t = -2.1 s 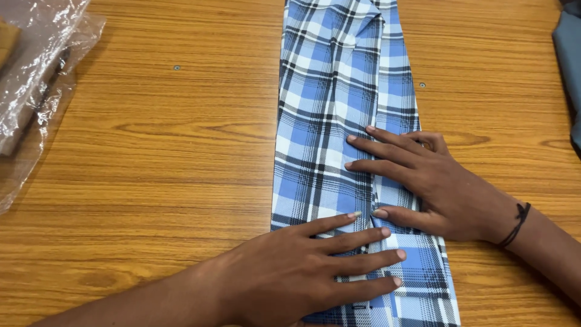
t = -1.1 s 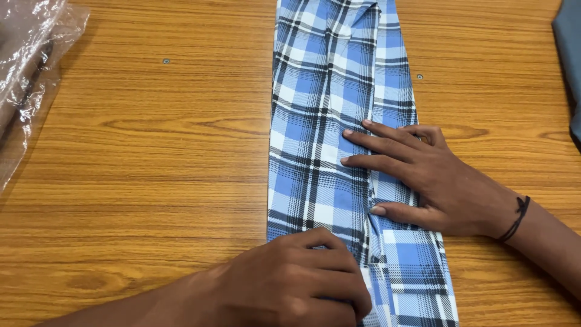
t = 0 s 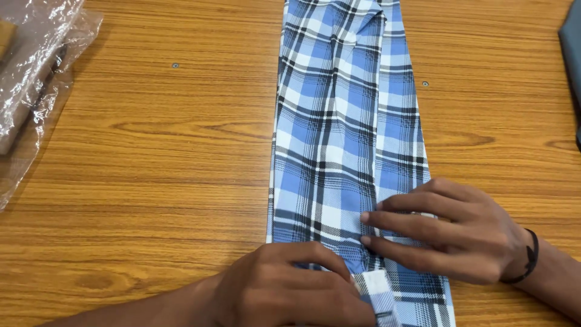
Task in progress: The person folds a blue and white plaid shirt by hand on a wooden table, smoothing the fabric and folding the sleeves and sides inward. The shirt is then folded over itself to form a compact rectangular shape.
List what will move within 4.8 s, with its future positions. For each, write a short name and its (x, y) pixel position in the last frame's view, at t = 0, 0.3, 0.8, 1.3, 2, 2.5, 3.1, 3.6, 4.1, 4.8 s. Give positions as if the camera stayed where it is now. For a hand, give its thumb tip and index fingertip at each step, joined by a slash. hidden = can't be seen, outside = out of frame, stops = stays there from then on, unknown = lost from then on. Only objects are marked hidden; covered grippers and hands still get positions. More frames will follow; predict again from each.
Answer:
blue and white plaid shirt: (351, 167) (351, 168) (353, 169) (353, 171) (343, 177) (342, 170) (352, 167) (355, 166) (353, 166) (341, 135)
left hand: outside/(358, 320) (334, 232)/(349, 205) (344, 248)/(335, 174) (334, 227)/(335, 169) (334, 228)/(332, 163) (334, 229)/(333, 165) (333, 223)/(331, 164) (326, 208)/(313, 156) (341, 248)/(348, 180) (341, 251)/(356, 191)
right hand: (385, 250)/(372, 237) (387, 257)/(377, 247) (383, 284)/(372, 266) (395, 312)/(362, 306) outside/(285, 308) outside/(299, 320) (311, 326)/(283, 315) outside/(285, 326) outside/(289, 325) (368, 113)/(341, 84)

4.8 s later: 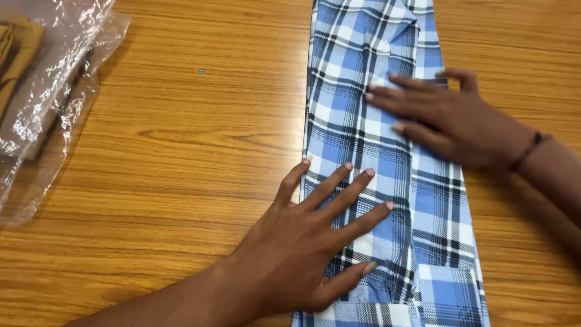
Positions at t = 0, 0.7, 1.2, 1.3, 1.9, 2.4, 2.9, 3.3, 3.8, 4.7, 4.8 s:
right hand: (399, 127)/(371, 96) (412, 54)/(410, 16) (387, 74)/(361, 63) (387, 70)/(361, 55) (401, 66)/(382, 49) (427, 51)/(401, 45) (420, 52)/(394, 64) (422, 49)/(405, 45) (405, 54)/(390, 43) (418, 54)/(410, 36) (421, 54)/(405, 52)

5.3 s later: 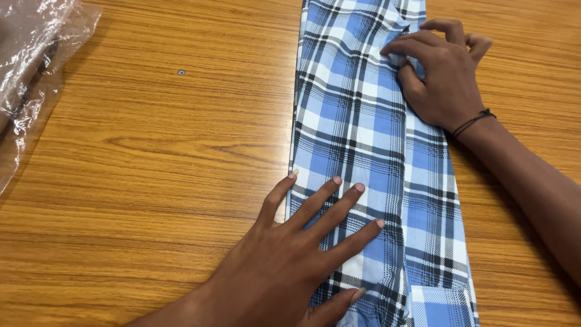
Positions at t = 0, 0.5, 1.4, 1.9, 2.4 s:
right hand: (409, 65)/(391, 60) (403, 69)/(404, 34) (396, 73)/(387, 40) (453, 35)/outside outside

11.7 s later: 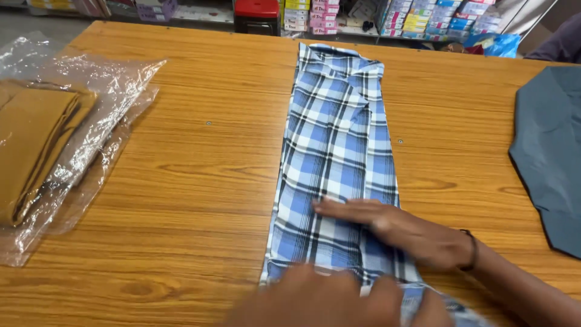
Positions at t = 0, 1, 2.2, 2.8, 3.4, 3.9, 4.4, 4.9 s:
blue and white plaid shirt: (336, 195) (346, 166) (353, 168) (354, 165) (350, 157) (338, 154) (345, 149) (353, 142)
left hand: outside/(415, 297) (354, 135)/(360, 117) (286, 202)/(289, 196) (303, 223)/(298, 196) (297, 230)/(295, 197) (320, 271)/(334, 239) (304, 251)/(307, 220) (301, 236)/(304, 209)
right hand: (377, 220)/(324, 207) (377, 225)/(371, 206) (380, 222)/(385, 205) (390, 207)/(400, 197) (396, 195)/(431, 145) (309, 205)/(276, 181) (315, 168)/(295, 141) (319, 124)/(309, 104)

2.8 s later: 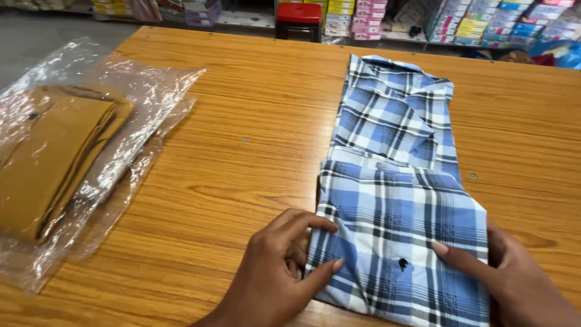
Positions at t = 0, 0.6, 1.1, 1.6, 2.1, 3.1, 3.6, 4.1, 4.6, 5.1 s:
blue and white plaid shirt: (398, 191) (394, 182) (381, 181) (388, 174) (399, 167) (402, 153) (392, 172) (378, 201) stops
left hand: (341, 267)/(335, 232) (332, 272)/(330, 231) (357, 321)/(375, 284) (338, 293)/(343, 257) (337, 279)/(340, 245) (356, 280)/(355, 256) unknown
right hand: (440, 244)/(450, 228) (451, 233)/(497, 175) (350, 248)/(309, 212) (356, 200)/(331, 164) (361, 146)/(349, 122) (340, 194)/(304, 181) (375, 158)/(348, 120) (378, 281)/(333, 229) (382, 228)/(340, 193) (374, 205)/(341, 171)

